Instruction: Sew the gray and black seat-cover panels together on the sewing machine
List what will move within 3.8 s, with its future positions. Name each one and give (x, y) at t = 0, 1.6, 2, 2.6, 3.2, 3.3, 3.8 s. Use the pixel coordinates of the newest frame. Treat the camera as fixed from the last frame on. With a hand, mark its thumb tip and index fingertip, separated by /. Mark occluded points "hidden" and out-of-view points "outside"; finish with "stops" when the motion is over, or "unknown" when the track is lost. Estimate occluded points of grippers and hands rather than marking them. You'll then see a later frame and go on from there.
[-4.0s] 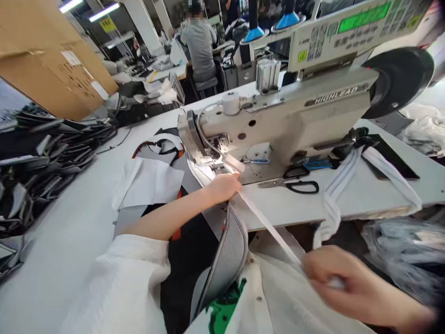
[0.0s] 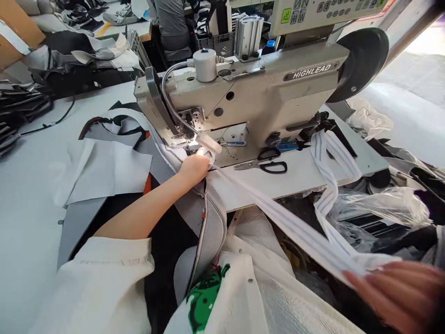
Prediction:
gray and black seat cover with orange stripe: (156, 218) (150, 214) (153, 207) (152, 203) (152, 198) (153, 198) (145, 198)
white striped binding tape: (306, 237) (219, 194) (211, 194) (215, 195) (207, 199) stops
left hand: (206, 163)/(204, 168) (191, 177)/(189, 175) (208, 172)/(196, 171) (182, 172)/(175, 170) (182, 169)/(175, 170) (182, 169)/(177, 172) (185, 167)/(192, 161)
right hand: (357, 277)/(336, 267) (205, 166)/(203, 168) (200, 163)/(194, 158) (200, 166)/(195, 160) (193, 178)/(190, 159) (194, 178)/(190, 157) (201, 160)/(197, 161)

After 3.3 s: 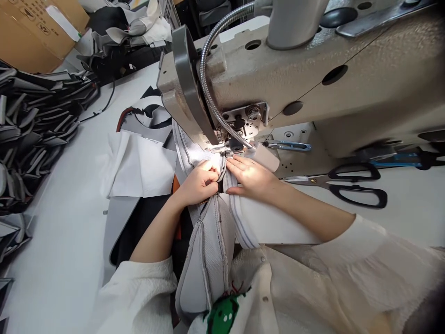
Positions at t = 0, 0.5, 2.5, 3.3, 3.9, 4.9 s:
gray and black seat cover with orange stripe: (179, 213) (171, 210) (162, 209) (162, 183) (154, 180) (152, 180)
white striped binding tape: (241, 221) (240, 220) hidden (258, 215) (251, 235) (258, 224)
left hand: (214, 183)/(207, 187) (217, 177)/(226, 168) (226, 176)/(223, 178) (220, 163)/(218, 168) (193, 194)/(205, 171) (221, 197)/(226, 180)
right hand: (226, 189)/(224, 162) (238, 170)/(232, 168) unknown

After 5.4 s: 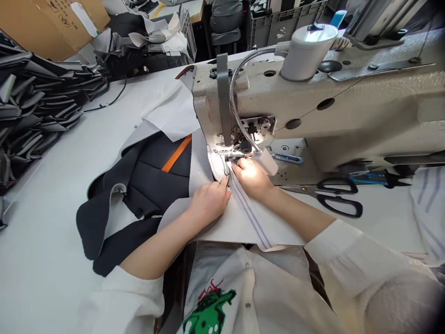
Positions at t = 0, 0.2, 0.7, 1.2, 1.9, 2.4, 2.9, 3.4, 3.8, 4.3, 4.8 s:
gray and black seat cover with orange stripe: (156, 176) (156, 175) (160, 170) (160, 169) (155, 181) (153, 180) (153, 173) (151, 169) (151, 170) (153, 166) (154, 165)
left hand: (228, 192)/(225, 179) (228, 192)/(225, 179) (229, 181)/(225, 172) (229, 183)/(227, 170) (221, 221)/(223, 213) (225, 212)/(227, 189) (220, 195)/(224, 176) (224, 190)/(224, 167) (229, 187)/(225, 163) (223, 191)/(223, 173) (222, 190)/(226, 177)
right hand: (236, 169)/(233, 170) (232, 176)/(227, 170) (233, 173)/(227, 166) (237, 170)/(228, 165) (223, 193)/(223, 195) (236, 174)/(232, 170) (233, 176)/(224, 167) (234, 177)/(229, 170) (235, 178)/(228, 172) (234, 175)/(227, 165) (231, 177)/(227, 172)

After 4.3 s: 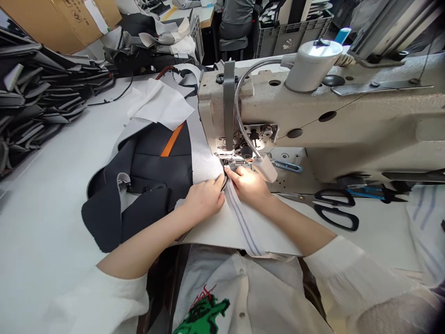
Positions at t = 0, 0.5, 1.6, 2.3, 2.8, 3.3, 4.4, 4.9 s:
gray and black seat cover with orange stripe: (153, 165) (154, 164) (153, 169) (152, 162) (153, 159) (153, 151) (147, 153) (131, 169)
white striped binding tape: (245, 225) (243, 226) (245, 234) (247, 233) (248, 233) (249, 227) (245, 245) (245, 245)
black-handled scissors: (324, 205) (324, 205) (324, 205) (324, 205) (324, 205) (324, 205) (323, 202) (302, 210)
left hand: (220, 194)/(222, 177) (220, 193)/(224, 181) (221, 203)/(227, 186) (225, 209)/(225, 181) (217, 198)/(221, 185) (222, 182)/(223, 171) (220, 176)/(218, 172) (200, 207)/(200, 197)
right hand: (232, 180)/(226, 169) (230, 181)/(226, 176) (241, 200)/(230, 205) (234, 178)/(231, 177) (230, 184)/(225, 178) (233, 181)/(224, 174) (328, 209)/(325, 194) (310, 216)/(301, 201)

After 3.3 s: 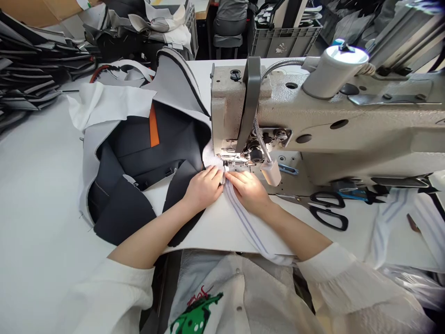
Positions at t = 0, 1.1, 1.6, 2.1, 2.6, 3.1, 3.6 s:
gray and black seat cover with orange stripe: (147, 148) (139, 150) (122, 169) (133, 163) (117, 167) (114, 171) (121, 169)
white striped binding tape: (250, 230) (246, 249) (246, 249) (246, 249) (231, 240) (231, 250) (245, 250)
black-handled scissors: (317, 206) (315, 204) (296, 213) (262, 197) (241, 214) (233, 219) (294, 210)
left hand: (221, 183)/(222, 171) (219, 177)/(217, 172) (198, 210)/(198, 199) (214, 201)/(215, 202) (209, 195)/(207, 196) (213, 199)/(210, 201) (211, 206)/(210, 206)
right hand: (234, 183)/(223, 175) (323, 211)/(320, 196) (306, 217)/(298, 203) (263, 202)/(257, 189) (240, 212)/(232, 200) (232, 215)/(225, 204) (289, 207)/(282, 193)

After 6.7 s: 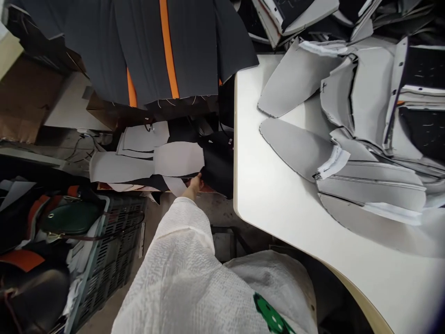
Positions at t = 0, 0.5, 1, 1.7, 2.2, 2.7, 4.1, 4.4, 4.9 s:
gray and black side panel: (186, 160) (186, 158) (228, 116) outside outside (401, 285) outside outside outside
quilted black and gray cover piece with white flap: (389, 139) (389, 139) (389, 139) (389, 139) outside hidden (345, 224) (318, 223) (326, 222)
left hand: (201, 173)/(202, 174) (187, 161)/(188, 162) unknown

